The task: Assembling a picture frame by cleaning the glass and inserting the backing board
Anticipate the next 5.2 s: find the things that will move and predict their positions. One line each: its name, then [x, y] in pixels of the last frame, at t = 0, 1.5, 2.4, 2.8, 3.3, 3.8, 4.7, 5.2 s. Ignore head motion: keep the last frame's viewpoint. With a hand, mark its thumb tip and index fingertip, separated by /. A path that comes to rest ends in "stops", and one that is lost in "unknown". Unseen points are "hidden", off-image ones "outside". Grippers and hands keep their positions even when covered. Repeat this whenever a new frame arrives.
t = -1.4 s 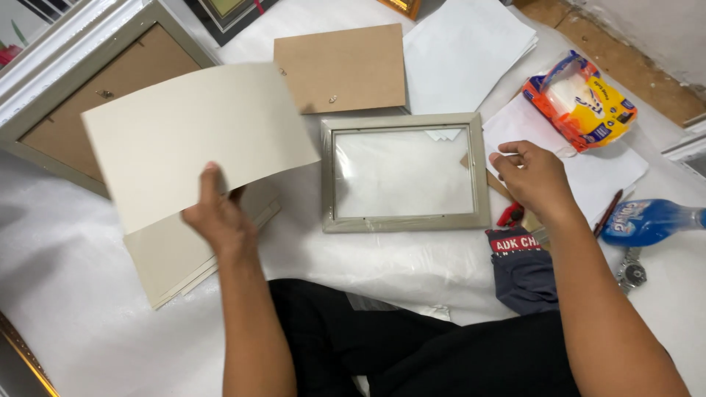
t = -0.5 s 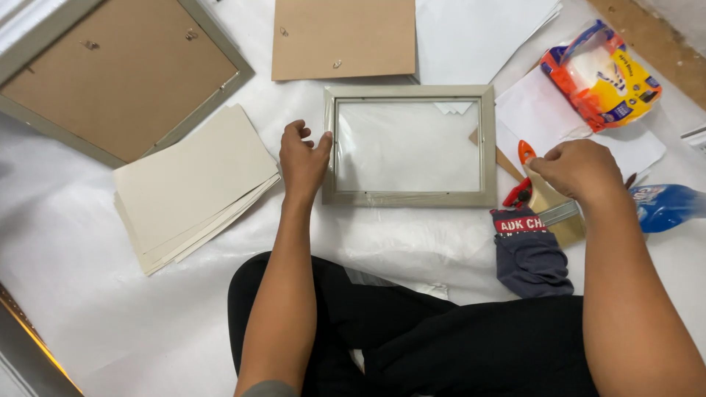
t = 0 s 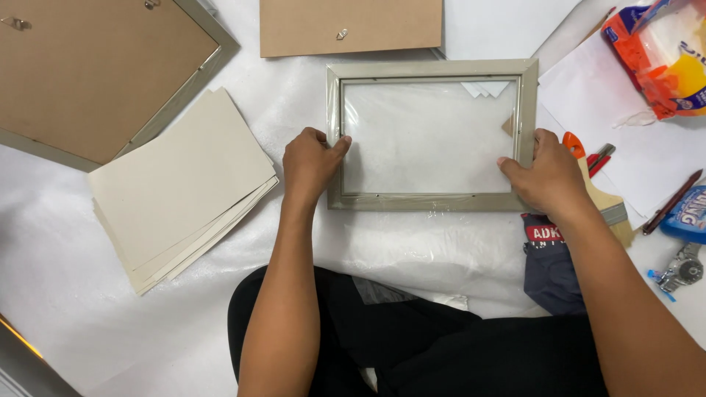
small grey picture frame with glass: [430, 136] [432, 158] [432, 158] [432, 158] [432, 158] [434, 155] [431, 146] [430, 148]
paintbrush with orange-tipped handle: [598, 196] [598, 196] [557, 168] [580, 167] [514, 159] [475, 186] [507, 157] [506, 170]
left hand: [344, 140]/[321, 144] outside unknown
right hand: [505, 164]/[534, 140] [535, 153]/[572, 125] [542, 176]/[568, 159] [577, 181]/[591, 152] [497, 163]/[504, 150] [474, 187]/[468, 176] [487, 166]/[483, 152] [500, 159]/[497, 156]

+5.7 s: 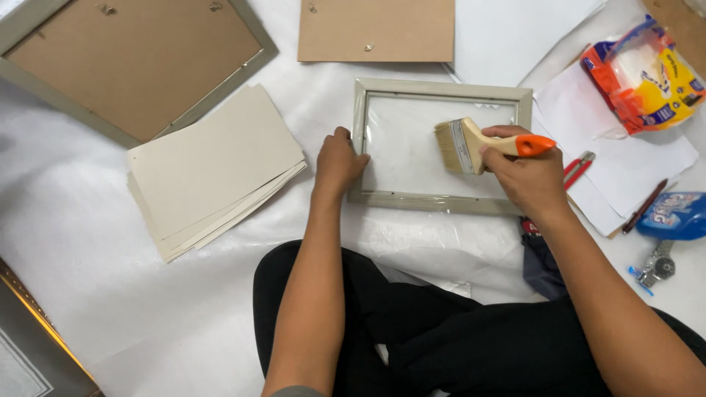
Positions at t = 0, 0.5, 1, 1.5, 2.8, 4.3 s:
paintbrush with orange-tipped handle: [487, 146] [408, 161] [546, 160] [526, 141] [546, 137] [403, 141]
left hand: [368, 160]/[348, 142] [354, 138]/[354, 142] [367, 148]/[350, 140] [367, 151]/[350, 139] [369, 149]/[353, 143] [353, 143]/[355, 137]
right hand: [483, 155]/[483, 135] [412, 170]/[407, 150] [543, 173]/[536, 153] [522, 146]/[519, 136] [586, 105]/[580, 118] [397, 140]/[397, 136]

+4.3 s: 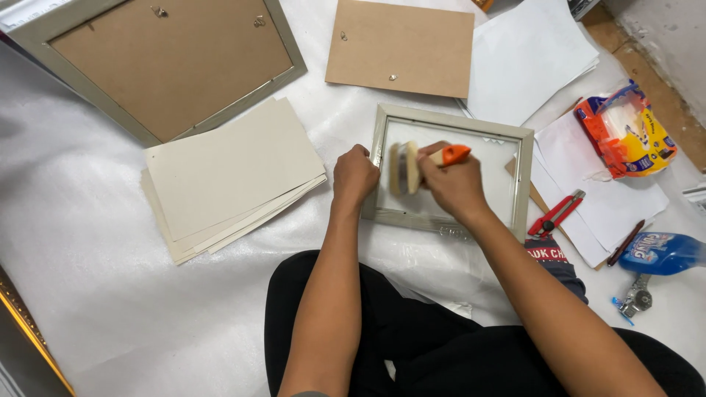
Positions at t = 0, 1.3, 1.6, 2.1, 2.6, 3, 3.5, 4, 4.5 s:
paintbrush with orange-tipped handle: [424, 163] [517, 149] [550, 143] [541, 177] [449, 172] [503, 197] [554, 177] [542, 160] [436, 131]
right hand: [419, 161]/[417, 158] [524, 160]/[518, 145] [549, 152]/[547, 138] [538, 171]/[558, 178] [455, 176]/[450, 160] [511, 196]/[502, 185] [556, 186]/[547, 170] [548, 162]/[543, 154] [439, 132]/[438, 126]

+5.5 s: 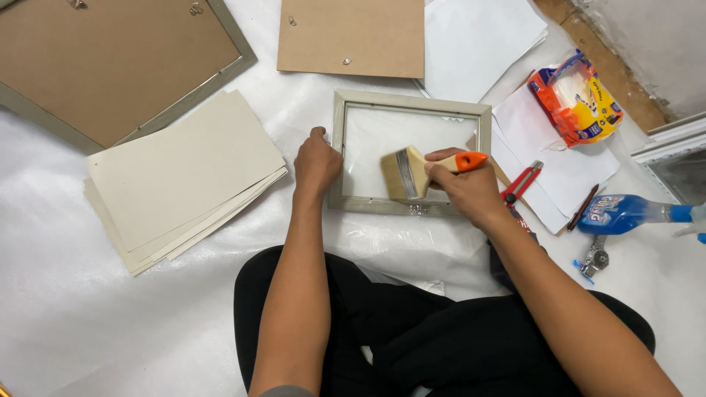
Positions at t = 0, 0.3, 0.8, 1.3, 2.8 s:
paintbrush with orange-tipped handle: [429, 169] [495, 146] [470, 139] [457, 122] [551, 210]
right hand: [440, 165]/[436, 158] [491, 149]/[489, 141] [471, 142]/[467, 135] [464, 119]/[461, 111] [519, 205]/[522, 199]

